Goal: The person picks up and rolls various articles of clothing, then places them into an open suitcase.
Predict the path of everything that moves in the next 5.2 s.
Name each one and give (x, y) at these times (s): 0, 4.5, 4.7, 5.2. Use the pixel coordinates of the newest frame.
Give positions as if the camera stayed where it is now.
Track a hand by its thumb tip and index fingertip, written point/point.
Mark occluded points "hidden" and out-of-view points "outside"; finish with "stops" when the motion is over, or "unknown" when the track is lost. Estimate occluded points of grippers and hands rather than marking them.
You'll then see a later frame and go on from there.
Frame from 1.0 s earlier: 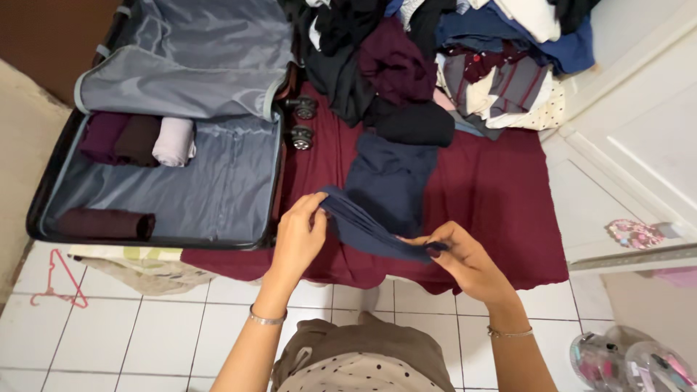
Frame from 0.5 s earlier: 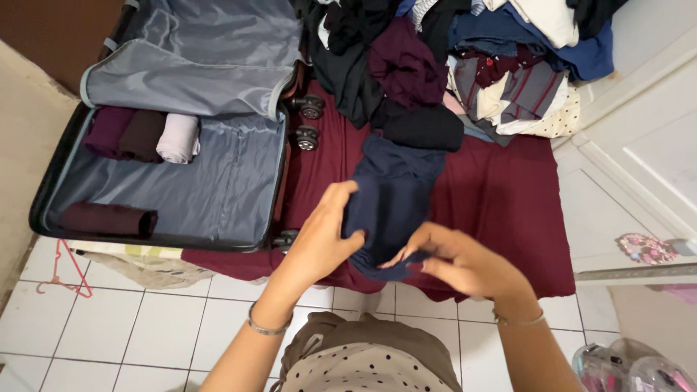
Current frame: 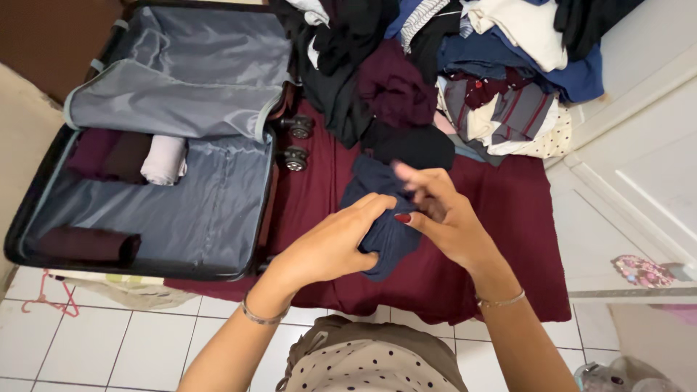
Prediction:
navy blue leggings: (383, 223) (552, 79) (434, 274) (391, 311)
left hand: (372, 256)/(395, 207) (394, 121)/(406, 107) (379, 209)/(397, 201) (357, 296)/(390, 278)
right hand: (406, 218)/(401, 186) (583, 57)/outside (489, 252)/(471, 205) outside

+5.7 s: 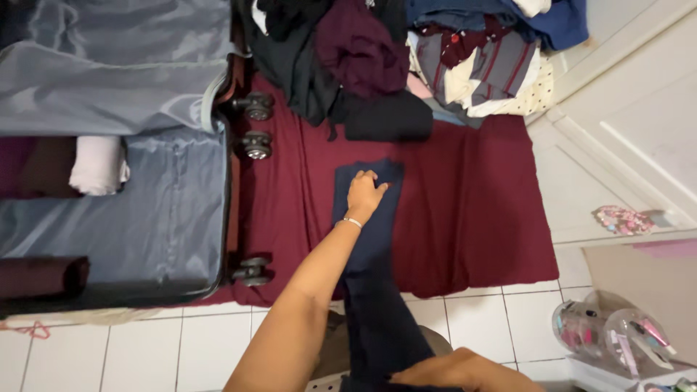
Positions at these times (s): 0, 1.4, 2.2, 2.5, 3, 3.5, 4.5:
navy blue leggings: (372, 283) (355, 224) (355, 203) (354, 202) (357, 205) (358, 208) (368, 208)
left hand: (385, 185)/(376, 180) (350, 253)/(375, 268) (358, 246)/(372, 246) (359, 249)/(369, 249) (340, 232)/(359, 231) (324, 209)/(325, 205) (347, 170)/(338, 161)
right hand: outside/(408, 385) (359, 161)/(352, 161) (351, 147)/(361, 126) (359, 146)/(372, 115) (357, 157)/(373, 149) (391, 241)/(375, 216) (413, 212)/(400, 205)

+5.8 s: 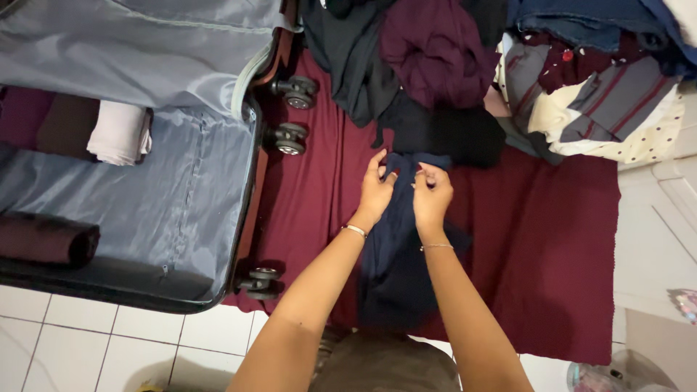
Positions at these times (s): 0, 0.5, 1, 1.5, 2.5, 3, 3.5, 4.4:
navy blue leggings: (403, 242) (401, 244) (415, 244) (402, 245) (395, 238) (389, 245) (395, 245) (396, 239)
left hand: (395, 175)/(386, 151) (387, 178)/(375, 157) (409, 177)/(399, 158) (392, 172)/(391, 164) (408, 166)/(394, 142) (382, 210)/(376, 198) (389, 179)/(388, 165) (391, 160)/(383, 156)
right hand: (420, 170)/(421, 166) (424, 179)/(427, 168) (450, 187)/(454, 170) (408, 181)/(408, 162) (405, 203)/(422, 196) (391, 227)/(397, 217) (390, 207)/(424, 174) (407, 172)/(419, 153)

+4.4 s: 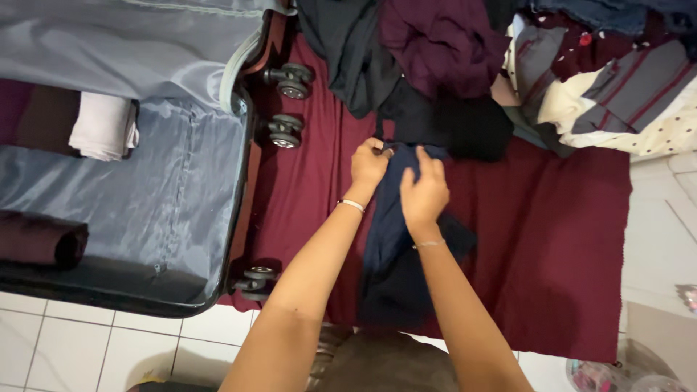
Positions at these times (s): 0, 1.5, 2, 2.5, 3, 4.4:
navy blue leggings: (396, 237) (393, 276) (391, 255) (396, 245) (388, 247) (396, 248)
left hand: (391, 152)/(382, 148) (408, 318)/(417, 319) (373, 310)/(390, 310) (357, 279)/(370, 274) (366, 304)/(357, 300) (369, 311)/(368, 304)
right hand: (408, 168)/(422, 147) outside (402, 232)/(393, 206) (428, 236)/(440, 238) (380, 348)/(380, 322) (389, 350)/(390, 335)

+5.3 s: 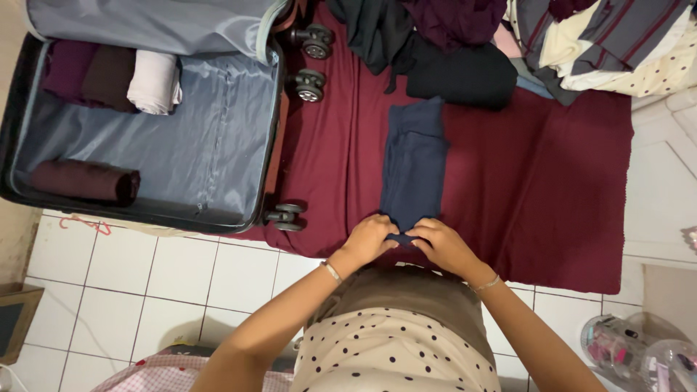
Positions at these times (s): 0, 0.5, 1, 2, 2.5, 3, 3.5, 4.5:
navy blue leggings: (414, 180) (412, 175) (413, 171) (420, 164) (420, 166) (419, 166) (418, 160) (422, 156)
left hand: (395, 246)/(396, 234) (391, 237)/(393, 226) (398, 247)/(404, 224) (405, 219)/(405, 205) (402, 230)/(410, 204) (407, 222)/(413, 202) (407, 204)/(409, 191) (415, 131)/(415, 124)
right hand: (414, 243)/(408, 233) (419, 250)/(409, 233) (420, 230)/(411, 223) (424, 226)/(417, 210) (424, 219)/(417, 206) (429, 211)/(422, 197) (425, 217)/(423, 191) (430, 204)/(422, 183)

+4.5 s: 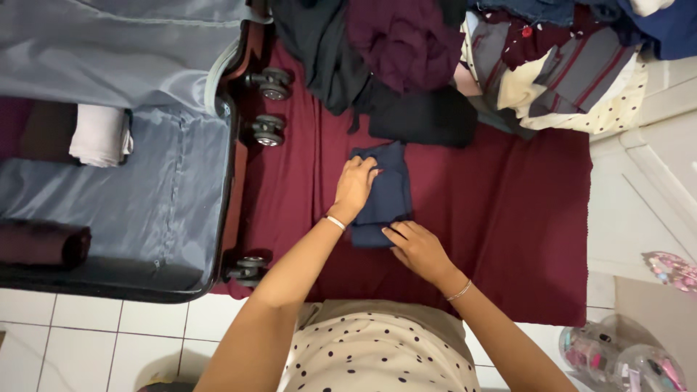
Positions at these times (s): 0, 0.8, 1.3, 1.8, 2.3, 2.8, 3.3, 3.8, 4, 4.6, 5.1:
left hand: (376, 172)/(375, 166) (378, 247)/(377, 224) (374, 232)/(375, 214) (373, 237)/(371, 220) (374, 236)/(371, 216) (375, 235)/(375, 213) (377, 230)/(376, 206) (378, 224)/(373, 199) (377, 230)/(377, 198) (374, 216)/(374, 194) (374, 211)/(375, 183)
right hand: (394, 250)/(384, 230) (398, 237)/(386, 222) (392, 243)/(389, 215) (394, 246)/(385, 226) (392, 238)/(383, 219) (393, 232)/(385, 212) (391, 239)/(387, 213) (391, 230)/(384, 204) (391, 226)/(383, 199) (390, 219)/(384, 187) (389, 209)/(382, 186)

